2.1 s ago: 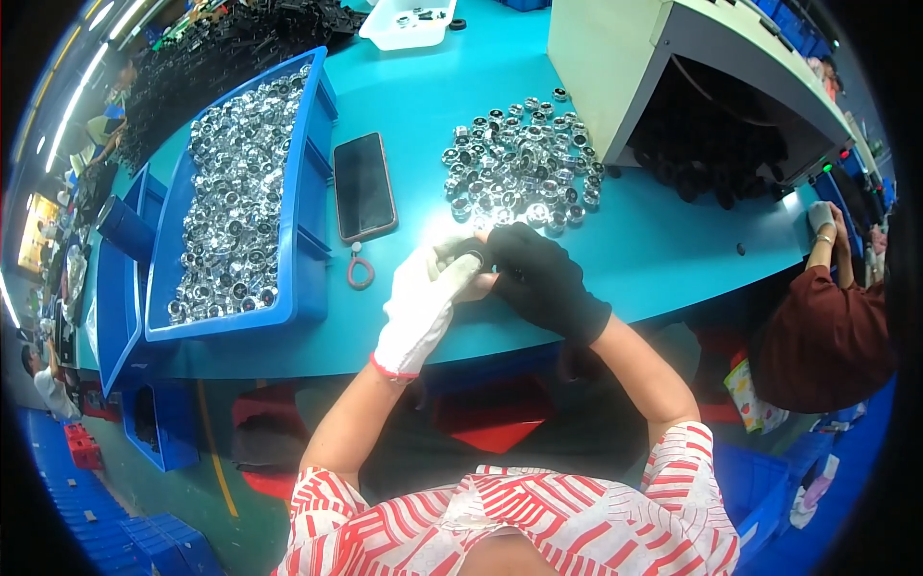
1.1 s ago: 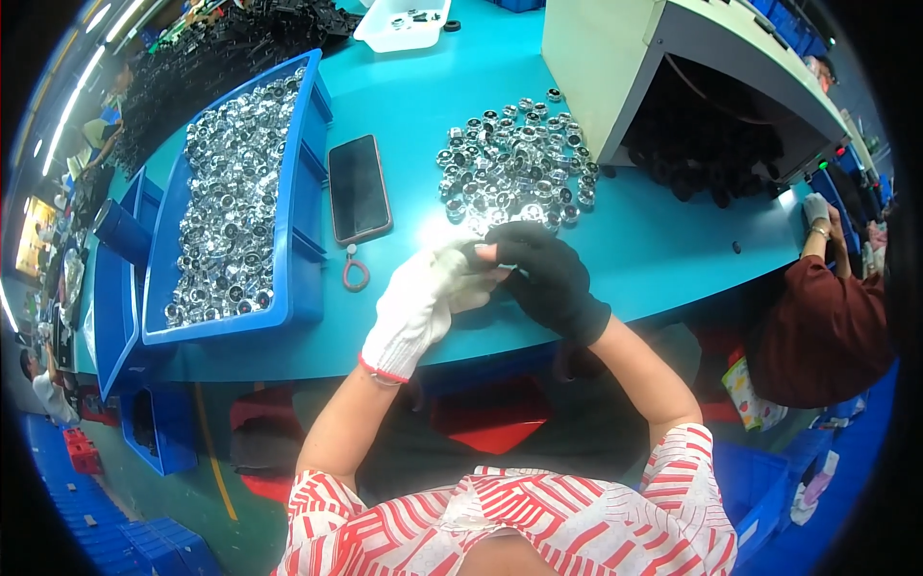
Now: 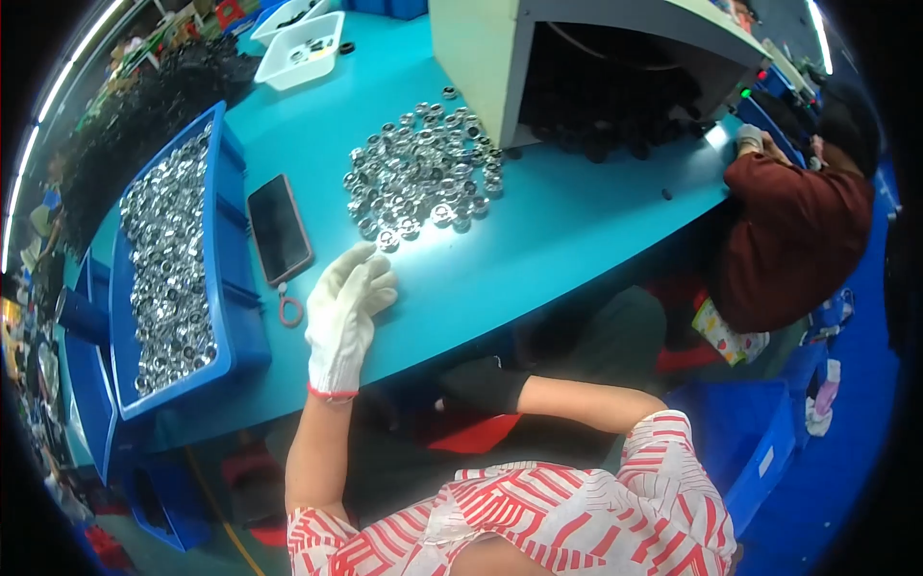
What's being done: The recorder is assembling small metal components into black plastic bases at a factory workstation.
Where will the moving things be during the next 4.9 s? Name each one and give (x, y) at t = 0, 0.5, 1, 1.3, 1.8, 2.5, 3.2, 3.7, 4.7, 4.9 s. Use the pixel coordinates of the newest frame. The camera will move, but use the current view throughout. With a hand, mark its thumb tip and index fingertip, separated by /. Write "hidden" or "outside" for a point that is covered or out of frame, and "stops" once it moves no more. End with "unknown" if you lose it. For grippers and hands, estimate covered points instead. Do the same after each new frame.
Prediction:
black plastic ring base: hidden hidden (426, 276) (414, 283) (422, 279) (397, 284) (394, 284) (369, 280) (367, 280) (379, 280)
left hand: (367, 261)/(371, 248) (379, 269)/(378, 251) (400, 279)/(401, 261) (394, 288)/(397, 266) (406, 296)/(400, 261) (378, 280)/(390, 264) (384, 288)/(388, 266) (375, 293)/(358, 255) (365, 276)/(368, 268) (381, 282)/(379, 266)
right hand: (447, 407)/(450, 394) (552, 132)/(551, 121) (438, 299)/(433, 242) (427, 307)/(415, 252) (431, 304)/(423, 250) (485, 218)/(486, 200) (415, 276)/(411, 265) (381, 320)/(376, 279) (385, 303)/(389, 285) (398, 297)/(390, 273)

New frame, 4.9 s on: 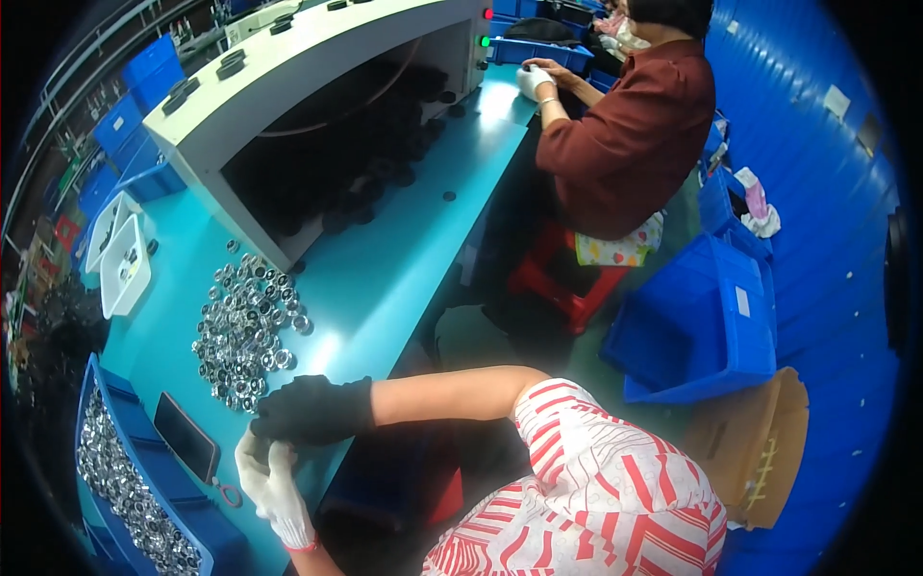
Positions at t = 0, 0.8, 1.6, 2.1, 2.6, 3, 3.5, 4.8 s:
black plastic ring base: (264, 439) (277, 436) (282, 432) (279, 434) (287, 435) (290, 432) (288, 432) hidden
left hand: (266, 440)/(260, 427) (274, 440)/(268, 421) (277, 435)/(271, 415) (283, 432)/(268, 412) (282, 441)/(266, 413) (294, 436)/(268, 412) (290, 438)/(269, 409) (256, 431)/(250, 414)
right hand: (285, 443)/(267, 430) (295, 439)/(257, 418) (299, 438)/(264, 415) (300, 443)/(274, 419) (311, 447)/(272, 417) (310, 449)/(285, 422) (308, 453)/(280, 415) (407, 498)/(394, 489)

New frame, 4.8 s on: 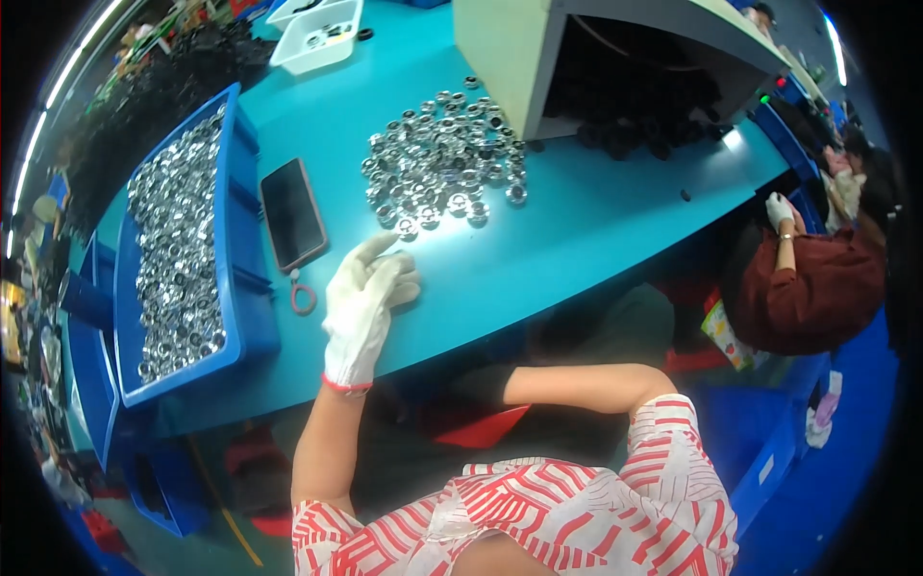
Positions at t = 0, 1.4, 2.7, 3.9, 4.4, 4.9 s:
chrome metal insert: (477, 215) (477, 215) (477, 215) (420, 265) hidden hidden
left hand: (398, 257)/(391, 237) (406, 273)/(411, 257) (406, 274)/(415, 249) (404, 269)/(403, 247) (431, 285)/(401, 239) (440, 275)/(421, 254)
right hand: (450, 406)/(441, 389) (434, 292)/(420, 238) (446, 289)/(433, 248) (432, 269)/(430, 255) (437, 291)/(422, 257) (439, 278)/(434, 263)

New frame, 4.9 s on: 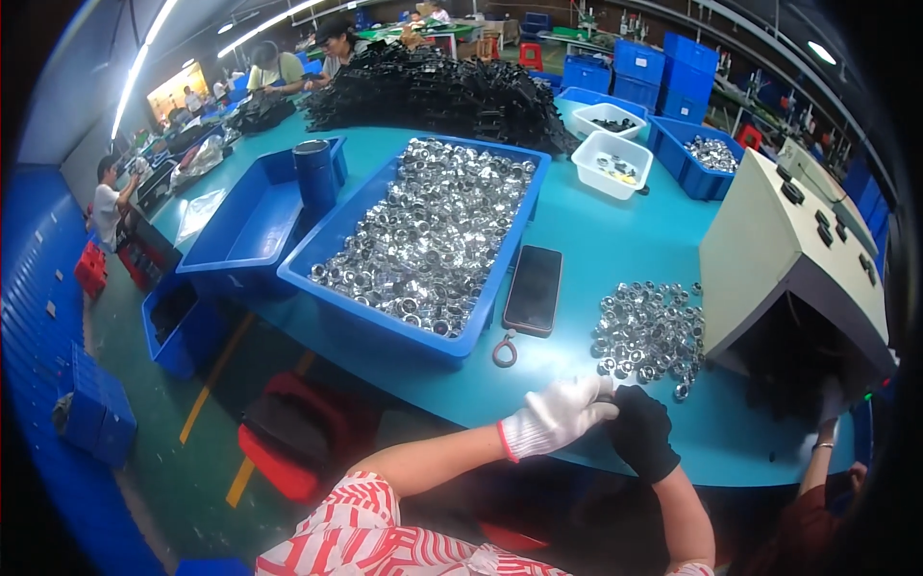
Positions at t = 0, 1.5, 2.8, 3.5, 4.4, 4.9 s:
chrome metal insert: hidden hidden (611, 386) (598, 397) stops
left hand: (615, 410)/(614, 388) (610, 411)/(614, 392) (605, 388)/(607, 381) (605, 404)/(607, 388) stops
right hand: (605, 412)/(611, 400) (607, 412)/(619, 402) (600, 404)/(621, 372) (594, 418)/(608, 394) stops

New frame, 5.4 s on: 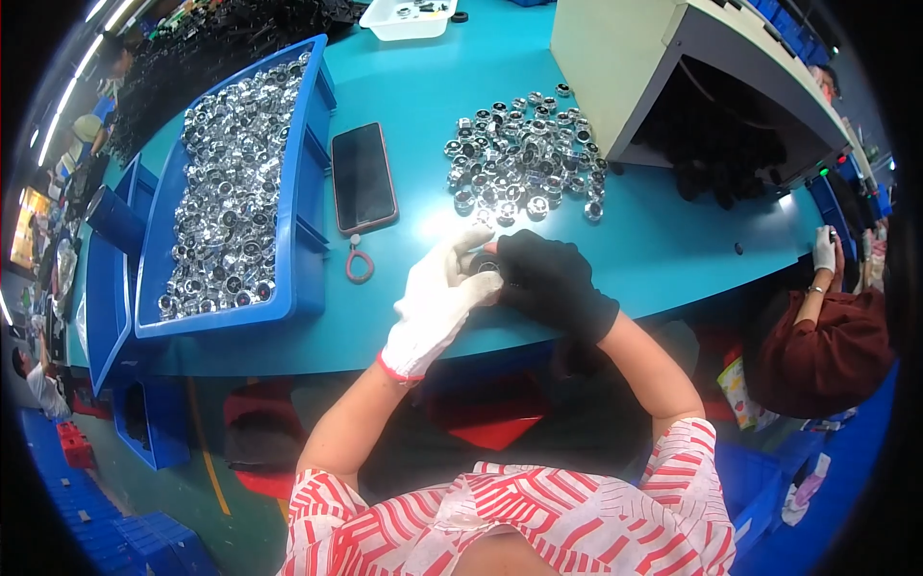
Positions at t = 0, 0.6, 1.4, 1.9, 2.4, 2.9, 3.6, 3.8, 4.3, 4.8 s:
black plastic ring base: hidden hidden hidden hidden hidden hidden (671, 192) (667, 208) (500, 256) (490, 252)
left hand: (497, 276)/(489, 232) (494, 265)/(498, 241) (434, 239)/(461, 217) (424, 416)/(419, 454) outside (587, 552)/(599, 503) (472, 256)/(483, 245) (477, 257)/(487, 244) (483, 259)/(489, 257) (471, 253)/(479, 244)
right hand: (491, 288)/(498, 248) (507, 295)/(503, 245) (500, 386)/(494, 381) (503, 399)/(500, 395) (516, 418)/(508, 398) (684, 205)/(691, 189) (667, 202)/(671, 182) (662, 217)/(667, 197) (512, 234)/(490, 245) (509, 263)/(498, 231)

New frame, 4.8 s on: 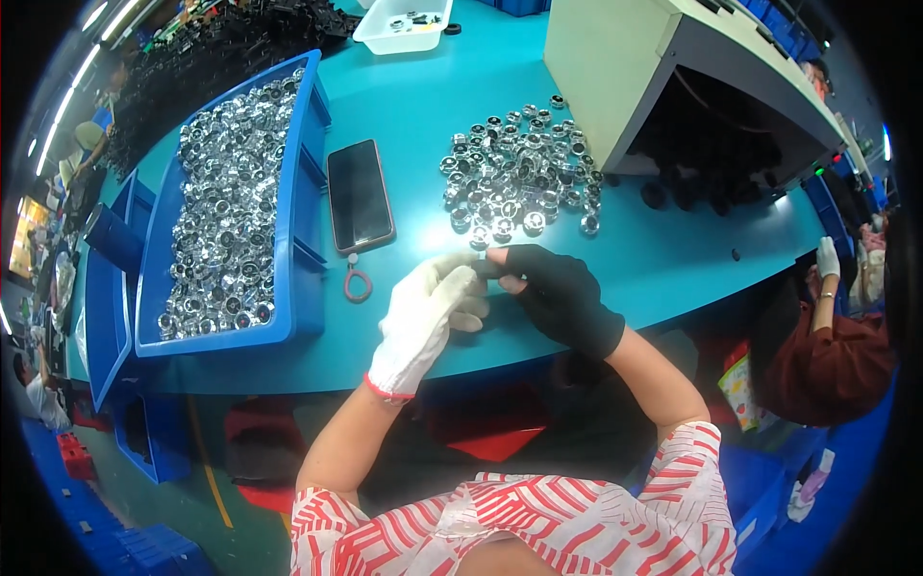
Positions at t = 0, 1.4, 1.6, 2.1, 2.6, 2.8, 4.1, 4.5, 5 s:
black plastic ring base: (487, 269) (485, 271) (484, 274) (491, 281) (499, 295) (483, 287) (499, 260) (499, 254) (496, 272)
chrome metal insert: (590, 226) (569, 239) (568, 242) (500, 283) (490, 285) (485, 286) hidden hidden hidden
left hand: (469, 271)/(476, 260) (468, 273)/(475, 253) (466, 275)/(474, 254) (480, 286)/(482, 260) (496, 287)/(491, 261) (499, 294)/(484, 251) (493, 277)/(490, 261) (489, 265)/(493, 243) (498, 284)/(494, 259)
right hand: (507, 280)/(495, 249) (574, 235)/(574, 229) (575, 232)/(578, 226) (518, 297)/(513, 267) (503, 302)/(495, 283) (497, 305)/(493, 262) (511, 277)/(505, 252) (516, 265)/(506, 228) (514, 284)/(495, 254)

